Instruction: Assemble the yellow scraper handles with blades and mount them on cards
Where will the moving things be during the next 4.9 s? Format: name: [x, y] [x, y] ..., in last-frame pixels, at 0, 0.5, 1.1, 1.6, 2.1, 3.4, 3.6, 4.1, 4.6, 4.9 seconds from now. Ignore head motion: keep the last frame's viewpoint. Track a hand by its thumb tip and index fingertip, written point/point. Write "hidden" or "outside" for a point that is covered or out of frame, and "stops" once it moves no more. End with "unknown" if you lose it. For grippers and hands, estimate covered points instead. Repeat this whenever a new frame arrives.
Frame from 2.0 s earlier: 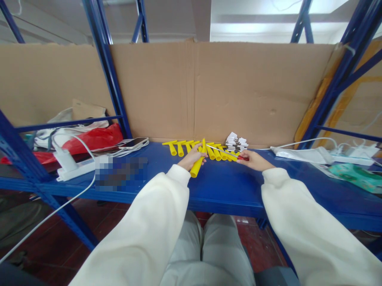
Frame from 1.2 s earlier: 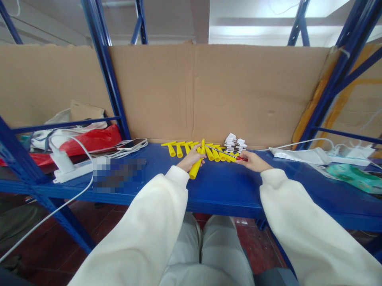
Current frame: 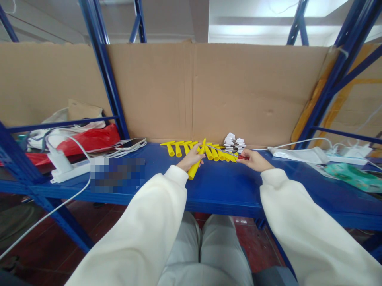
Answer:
left hand: [204, 156]/[203, 144] [205, 154]/[203, 142] [203, 158]/[199, 145] [206, 156]/[198, 144] [207, 157]/[200, 144] [199, 150]/[199, 142] stops
right hand: [235, 159]/[243, 159] [235, 159]/[240, 161] [235, 160]/[241, 163] [238, 162]/[240, 164] [236, 166]/[240, 166] [233, 138]/[233, 135] [231, 135]/[235, 134] [228, 135]/[236, 133] [230, 133]/[236, 131] [231, 134]/[238, 132]

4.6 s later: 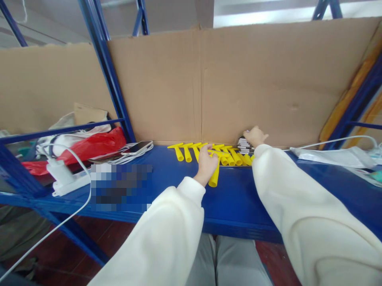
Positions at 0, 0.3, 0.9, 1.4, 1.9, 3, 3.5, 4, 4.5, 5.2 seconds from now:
assembled yellow scraper: [215, 171] [215, 171] [215, 171] [215, 171] [215, 171] [215, 171] [217, 171] [195, 147] [191, 149] [203, 149]
black and white packaging card: [246, 135] [249, 136] [259, 138] [241, 139] [235, 141] [229, 140] [230, 142] [229, 143] [233, 143] [224, 156]
left hand: [213, 155]/[213, 145] [211, 154]/[211, 145] [207, 154]/[207, 144] [223, 145]/[226, 147] [221, 152]/[219, 141] unknown
right hand: [246, 133]/[252, 130] [247, 134]/[254, 131] [253, 137]/[257, 135] [229, 146]/[233, 140] [223, 160]/[219, 151] [238, 144]/[239, 148] [238, 144]/[240, 149] [240, 142]/[243, 149] [244, 140]/[247, 148] [233, 146]/[238, 153]

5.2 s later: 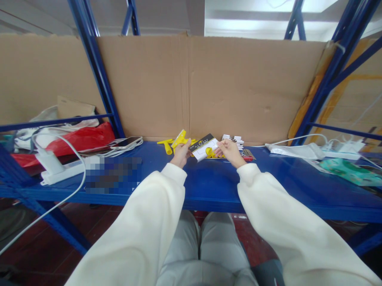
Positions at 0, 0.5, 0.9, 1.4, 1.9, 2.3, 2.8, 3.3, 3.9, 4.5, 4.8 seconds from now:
assembled yellow scraper: [189, 143] [199, 148] [207, 153] [209, 155] [210, 159] [212, 158] [214, 157] [214, 158] [217, 156] [224, 156] [264, 149]
black and white packaging card: [204, 147] [201, 145] [201, 143] [203, 142] [204, 141] [207, 139] [210, 136] [209, 137] [207, 137] [216, 134] [261, 131]
left hand: [193, 136]/[191, 140] [195, 138]/[193, 137] [198, 143]/[197, 142] [196, 141]/[198, 141] [192, 133]/[202, 137] [197, 135]/[195, 136] [208, 141]/[209, 145] [211, 149]/[213, 141] [211, 150]/[212, 141] [210, 148]/[210, 138] [208, 148]/[207, 139]
right hand: [213, 139]/[218, 146] [210, 142]/[216, 147] [211, 141]/[217, 147] [212, 140]/[218, 146] [214, 140]/[219, 146] [216, 138]/[221, 144] [218, 137]/[224, 143] [217, 138]/[225, 142] [208, 151]/[211, 145] [217, 149]/[212, 144] [258, 146]/[254, 139]

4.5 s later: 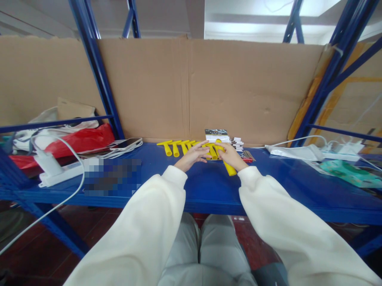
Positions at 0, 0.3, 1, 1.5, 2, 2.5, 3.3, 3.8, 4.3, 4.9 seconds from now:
assembled yellow scraper: [224, 157] [264, 151] hidden hidden [310, 165] stops
red-handled screwdriver: [243, 160] [243, 160] [243, 160] [243, 160] [243, 160] [243, 160] [234, 161] [243, 162] [246, 162] [249, 162]
black and white packaging card: [217, 136] [261, 133] [291, 154] stops
yellow scraper handle: [167, 149] [167, 149] [167, 149] [167, 149] [167, 149] [166, 147] [164, 145] [173, 135] [170, 134] [181, 132]
left hand: [211, 150]/[210, 139] [208, 149]/[207, 141] [215, 160]/[215, 151] [211, 162]/[212, 160] [184, 150]/[182, 145] [172, 152]/[169, 150] [165, 145]/[165, 145] [171, 137]/[174, 135] [178, 139]/[176, 138] [183, 142]/[180, 140]
right hand: [217, 150]/[213, 145] [258, 147]/[254, 141] [299, 159]/[293, 159] [293, 153]/[287, 156] [255, 136]/[253, 135] [253, 149]/[250, 148] [242, 159]/[241, 163] [254, 161]/[252, 163] unknown

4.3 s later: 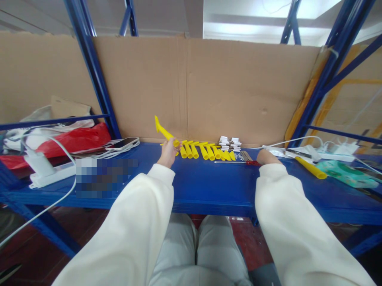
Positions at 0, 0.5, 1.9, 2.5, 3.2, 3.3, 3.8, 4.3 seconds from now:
yellow scraper handle: [167, 134] [178, 132] [197, 150] [197, 153] [199, 156] [197, 156] [198, 156] [192, 160]
metal scraper blade: hidden hidden hidden [246, 148] [215, 145] [214, 146] [214, 147] [212, 155]
left hand: [175, 139]/[174, 138] [180, 142]/[178, 140] [196, 154]/[196, 147] [198, 154]/[198, 149] [202, 155]/[201, 152] [201, 156]/[201, 152] [202, 157]/[203, 152] [206, 158]/[212, 152]

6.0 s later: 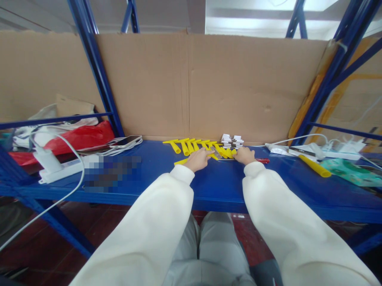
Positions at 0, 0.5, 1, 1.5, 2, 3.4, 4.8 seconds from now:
yellow blade clamp plate: [234, 153] [234, 153] [236, 151] [237, 146] [228, 149] [218, 156] [217, 157]
right hand: [234, 155]/[236, 153] [237, 155]/[236, 152] [238, 154]/[239, 152] [240, 139]/[238, 142] [228, 147]/[226, 145] [212, 153]/[222, 155] [215, 154]/[220, 155]

